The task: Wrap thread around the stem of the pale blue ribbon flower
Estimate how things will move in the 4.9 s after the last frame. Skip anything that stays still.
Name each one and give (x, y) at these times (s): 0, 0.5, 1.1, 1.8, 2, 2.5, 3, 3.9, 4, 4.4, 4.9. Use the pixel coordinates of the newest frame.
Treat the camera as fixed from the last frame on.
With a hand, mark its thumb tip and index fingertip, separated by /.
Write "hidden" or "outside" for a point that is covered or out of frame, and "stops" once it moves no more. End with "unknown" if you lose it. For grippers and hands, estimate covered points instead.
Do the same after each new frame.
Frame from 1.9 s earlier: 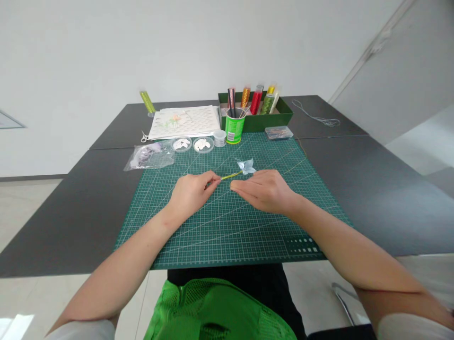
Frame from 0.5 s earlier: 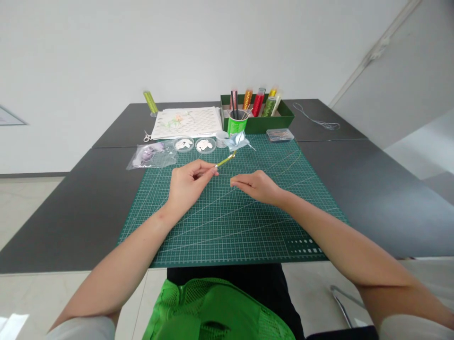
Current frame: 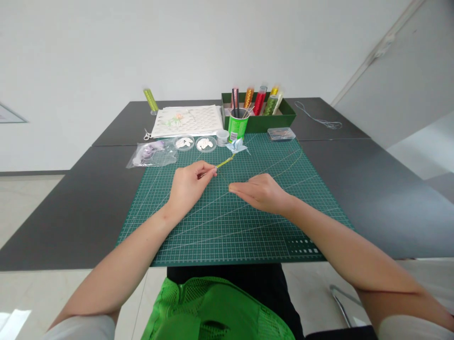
pale blue ribbon flower with green stem: (233, 154) (248, 193) (262, 207) (232, 149) (234, 151) (243, 172) (257, 199) (262, 195) (257, 182) (238, 153) (235, 153)
thin green thread: (228, 186) (237, 183) (241, 179) (229, 183) (227, 186) (229, 191) (240, 182) (237, 180) (235, 181) (229, 184) (226, 187)
left hand: (214, 171)/(216, 172) (227, 194)/(226, 196) (232, 205)/(234, 208) (213, 167)/(215, 168) (214, 169)/(217, 170) (222, 183)/(223, 186) (230, 199)/(231, 203) (232, 197)/(233, 200) (229, 189)/(230, 192) (215, 170)/(218, 169) (215, 170)/(217, 162)
right hand: (234, 192)/(230, 193) (242, 183)/(241, 185) (246, 176)/(241, 179) (233, 187)/(230, 189) (232, 193)/(229, 193) (235, 195)/(234, 195) (243, 180)/(244, 186) (238, 178)/(239, 183) unknown

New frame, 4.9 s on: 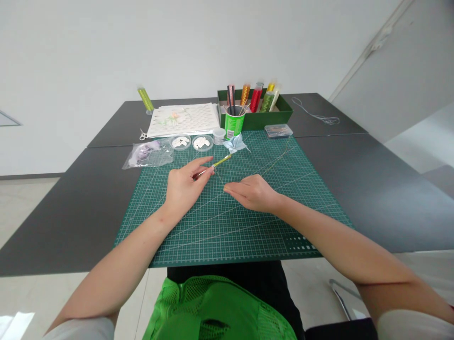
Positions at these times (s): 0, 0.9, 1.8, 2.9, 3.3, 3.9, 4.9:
pale blue ribbon flower with green stem: (231, 151) (240, 157) (258, 186) (242, 159) (242, 166) (259, 202) (230, 151)
thin green thread: (223, 186) (227, 179) (230, 180) (225, 184) (232, 183) (241, 174) (225, 185)
left hand: (211, 169)/(213, 161) (220, 176)/(226, 170) (231, 195)/(231, 198) (217, 175)/(217, 173) (217, 178)/(217, 178) (230, 200)/(228, 202) (210, 168)/(211, 167)
right hand: (226, 192)/(227, 194) (225, 179)/(221, 176) (232, 179)/(231, 181) (229, 186)/(225, 189) (238, 184)/(236, 191) (242, 169)/(242, 174) (229, 188)/(230, 195)

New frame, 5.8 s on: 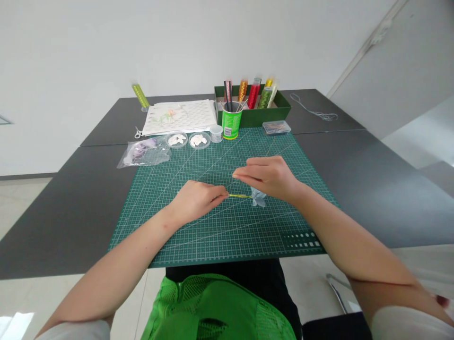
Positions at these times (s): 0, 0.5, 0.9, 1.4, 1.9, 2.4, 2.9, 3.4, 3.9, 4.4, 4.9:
pale blue ribbon flower with green stem: (252, 197) (262, 202) (246, 166) (231, 150) (237, 164) (251, 198) (257, 199) (232, 151) (232, 154) (241, 189) (254, 199)
thin green thread: (232, 178) (235, 175) (229, 180) (221, 187) (226, 185) (233, 177) (233, 175) (221, 182) (222, 185) (231, 177) (234, 177)
left hand: (225, 195)/(223, 198) (231, 202)/(230, 203) (220, 180)/(220, 172) (209, 169)/(208, 163) (213, 175)/(214, 177) (223, 197)/(224, 200) (226, 199)/(227, 201) (210, 170)/(211, 167) (210, 171)/(211, 170) (220, 190)/(220, 192) (225, 198)/(224, 200)
right hand: (237, 175)/(237, 178) (235, 172)/(237, 176) (229, 177)/(233, 183) (226, 191)/(224, 194) (233, 187)/(232, 189) (237, 175)/(236, 179) (234, 174)/(234, 176) (225, 183)/(220, 188) (229, 188)/(227, 191) (238, 177)/(236, 181) (236, 176)/(235, 180)

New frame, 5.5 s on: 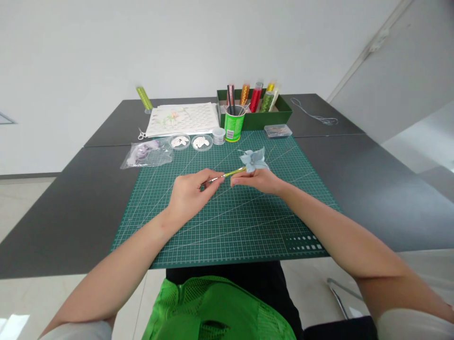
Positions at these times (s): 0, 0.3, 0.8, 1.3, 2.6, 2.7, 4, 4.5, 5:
pale blue ribbon flower with green stem: (246, 166) (237, 156) (240, 177) (257, 202) (238, 156) (237, 155) (257, 199) (259, 188) (228, 147)
thin green thread: (231, 183) (224, 189) (234, 183) (236, 185) (224, 188) (224, 188) (235, 168) (231, 171) (222, 190)
left hand: (221, 179)/(223, 177) (215, 173)/(216, 173) (221, 187)/(220, 189) (229, 200)/(228, 203) (216, 174)/(218, 173) (216, 174)/(217, 173) (228, 199)/(230, 202) (230, 193)/(231, 196) (207, 166)/(210, 166)
right hand: (231, 182)/(231, 187) (227, 192)/(231, 200) (238, 185)/(238, 189) (239, 181)/(239, 186) (228, 189)/(225, 196) (228, 190)/(226, 196) (242, 166)/(233, 163) (236, 172)/(230, 170) (228, 193)/(222, 194)

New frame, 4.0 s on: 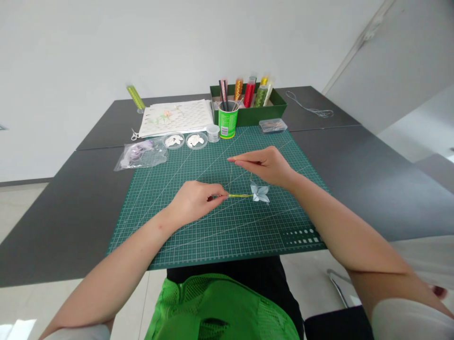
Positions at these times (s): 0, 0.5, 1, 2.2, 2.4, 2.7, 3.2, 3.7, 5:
pale blue ribbon flower with green stem: (253, 195) (253, 185) (221, 144) (251, 197) (252, 195) (252, 192) (250, 200) (249, 202) (251, 182)
thin green thread: (228, 165) (225, 169) (217, 188) (227, 171) (227, 170) (226, 170) (229, 169) (232, 172) (227, 180)
left hand: (224, 197)/(225, 200) (224, 191)/(226, 194) (200, 165)/(203, 164) (221, 196)/(221, 199) (222, 196)/(223, 198) (223, 196)/(224, 198) (224, 199)/(226, 204) (223, 200)/(224, 206) (222, 185)/(223, 184)
right hand: (236, 163)/(227, 161) (231, 169)/(225, 168) (223, 191)/(218, 193) (234, 167)/(226, 167) (233, 167)/(226, 168) (233, 167)/(226, 169) (237, 164)/(228, 164) (242, 166)/(230, 166) (236, 181)/(230, 183)

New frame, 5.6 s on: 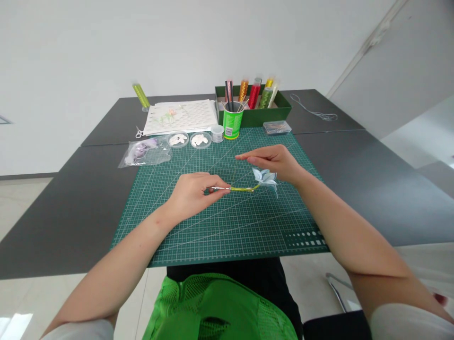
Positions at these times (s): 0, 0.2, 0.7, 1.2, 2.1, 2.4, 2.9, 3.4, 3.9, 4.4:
pale blue ribbon flower with green stem: (258, 183) (258, 187) (245, 163) (234, 149) (243, 161) stops
left hand: (227, 190)/(227, 191) (228, 190)/(228, 191) (217, 172)/(222, 169) (212, 167)/(215, 162) (220, 173)/(218, 167) (219, 174)/(220, 173) (219, 174)/(216, 172) (220, 175)/(218, 175) (222, 172)/(228, 185) (224, 172)/(226, 186)
right hand: (245, 161)/(235, 159) (242, 164)/(232, 162) (239, 168)/(246, 177) (276, 134)/(274, 136) (224, 168)/(223, 170) (225, 170)/(224, 170) (225, 169)/(224, 171) (225, 171)/(224, 171) (226, 171)/(226, 177) (223, 172)/(225, 179)

